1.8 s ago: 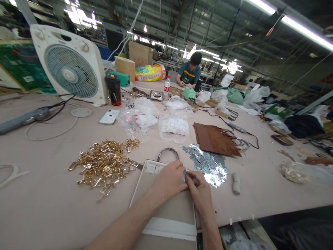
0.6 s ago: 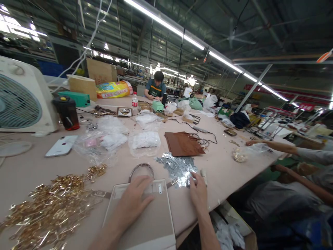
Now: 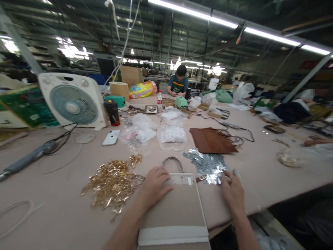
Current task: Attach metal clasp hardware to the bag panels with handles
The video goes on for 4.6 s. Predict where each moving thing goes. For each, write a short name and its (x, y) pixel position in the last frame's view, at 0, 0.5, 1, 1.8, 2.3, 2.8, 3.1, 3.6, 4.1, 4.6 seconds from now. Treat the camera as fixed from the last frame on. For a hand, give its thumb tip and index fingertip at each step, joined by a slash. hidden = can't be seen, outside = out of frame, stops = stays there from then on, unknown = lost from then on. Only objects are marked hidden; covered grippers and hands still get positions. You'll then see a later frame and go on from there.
beige bag panel with handle: (173, 214) (178, 206) (178, 207) (178, 206) (178, 206) (178, 205) (177, 204) (174, 213) (169, 216) (168, 216)
silver clasp backing plate: hidden hidden hidden hidden hidden hidden (222, 176) (227, 179) (173, 178) (172, 180)
right hand: (223, 176)/(223, 171) (224, 178)/(221, 174) (221, 180)/(220, 178) (222, 181)/(219, 178) (223, 181)/(222, 182) (231, 183)/(227, 174) (227, 180)/(222, 175) (227, 181)/(226, 179) (176, 180)/(176, 178) (173, 181)/(171, 182)

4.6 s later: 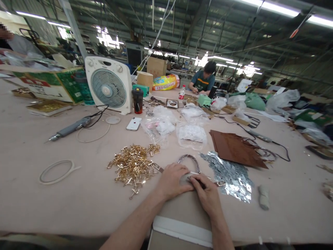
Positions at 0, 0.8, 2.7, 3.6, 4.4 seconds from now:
beige bag panel with handle: (183, 212) (183, 211) (189, 209) (190, 202) (191, 204)
left hand: (194, 189)/(191, 174) (186, 177)/(191, 172) (170, 176)/(174, 169) (176, 177)/(174, 174) (175, 177)/(174, 174)
right hand: (192, 179)/(189, 179) (193, 178)/(189, 178) (239, 191)/(239, 193) (245, 187)/(240, 184) (241, 187)/(236, 181)

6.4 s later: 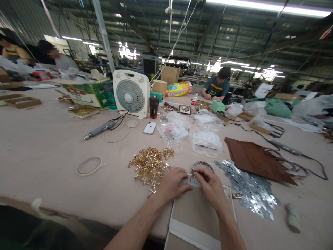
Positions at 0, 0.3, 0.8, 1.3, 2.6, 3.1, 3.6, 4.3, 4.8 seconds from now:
beige bag panel with handle: (198, 219) (197, 217) (198, 217) (198, 218) (197, 217) (196, 216) (206, 207) (205, 224) (209, 222)
grey wrapped pressing tool: (293, 217) (293, 217) (293, 217) (293, 217) (293, 217) (293, 217) (293, 217) (292, 212) (273, 198)
left hand: (192, 190)/(190, 178) (191, 185)/(189, 181) (191, 185)/(190, 180) (192, 190)/(190, 177) (192, 188)/(190, 177) (190, 186)/(191, 177) (189, 184)/(188, 173) (189, 186)/(191, 177) (227, 219)/(231, 201)
right hand: (195, 173)/(194, 173) (196, 176)/(193, 176) (194, 176)/(193, 177) (190, 176)/(189, 178) (191, 179)/(188, 177) (191, 180)/(188, 178) (249, 185)/(253, 178) (290, 206)/(309, 213) (300, 191)/(275, 184)

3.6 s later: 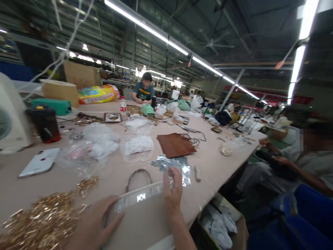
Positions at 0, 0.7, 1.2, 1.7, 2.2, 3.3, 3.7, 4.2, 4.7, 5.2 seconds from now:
beige bag panel with handle: (143, 224) (141, 247) (144, 242) (144, 235) (145, 233) stops
grey wrapped pressing tool: (198, 174) (197, 172) (184, 174) (164, 179) (159, 177) (170, 187) (163, 190) (165, 185) (166, 183) (167, 184)
left hand: (120, 213)/(118, 199) (119, 216)/(120, 203) (159, 220)/(160, 200) (165, 214)/(163, 197) (164, 212)/(163, 196) (166, 204)/(159, 187) (164, 203)/(160, 190) (166, 206)/(157, 186) (166, 206)/(158, 187) (153, 203)/(150, 184)
right hand: (168, 176)/(170, 168) (195, 169)/(203, 168) (192, 161)/(183, 163) (169, 161)/(166, 167) (157, 161)/(157, 168) (179, 173)/(175, 183) (167, 180)/(163, 191) (171, 170)/(167, 180) (167, 170)/(166, 182) (172, 167)/(171, 175)

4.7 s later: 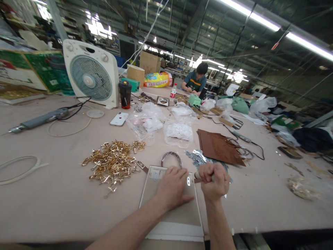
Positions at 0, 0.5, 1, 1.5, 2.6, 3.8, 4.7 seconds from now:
beige bag panel with handle: (172, 211) (172, 210) (168, 208) (165, 205) stops
grey wrapped pressing tool: (204, 178) (202, 179) (192, 169) (179, 166) (178, 186) (181, 173) (182, 175)
left hand: (194, 199)/(190, 176) (183, 188)/(185, 170) (173, 181)/(175, 177) (170, 180)/(174, 175) (171, 181)/(174, 179) (171, 180)/(175, 175) (171, 180)/(175, 175)
right hand: (210, 166)/(205, 177) (213, 166)/(209, 174) (200, 152)/(197, 160) (182, 148)/(180, 155) (171, 185)/(172, 190) (189, 164)/(183, 173) (192, 167)/(185, 177)

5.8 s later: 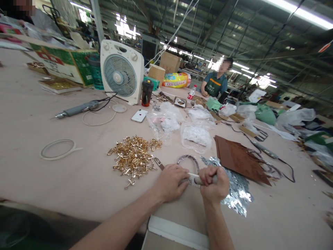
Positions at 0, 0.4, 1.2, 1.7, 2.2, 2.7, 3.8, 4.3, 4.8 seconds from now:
grey wrapped pressing tool: (205, 180) (198, 177) (194, 172) (191, 170) (184, 181) (198, 183) (196, 179) (207, 180) (205, 181)
left hand: (188, 184)/(192, 179) (188, 183)/(192, 180) (188, 185)/(189, 170) (189, 184)/(191, 175) (185, 186)/(188, 179) (195, 193)/(190, 175) (195, 193)/(189, 179) (195, 195)/(191, 175) (173, 179)/(175, 159)
right hand: (219, 167)/(211, 176) (206, 163)/(200, 174) (206, 154)/(201, 163) (195, 153)/(191, 163) (180, 177)/(179, 185) (212, 173)/(203, 182) (201, 165)/(199, 179) (223, 168)/(217, 178) (219, 169)/(215, 175)

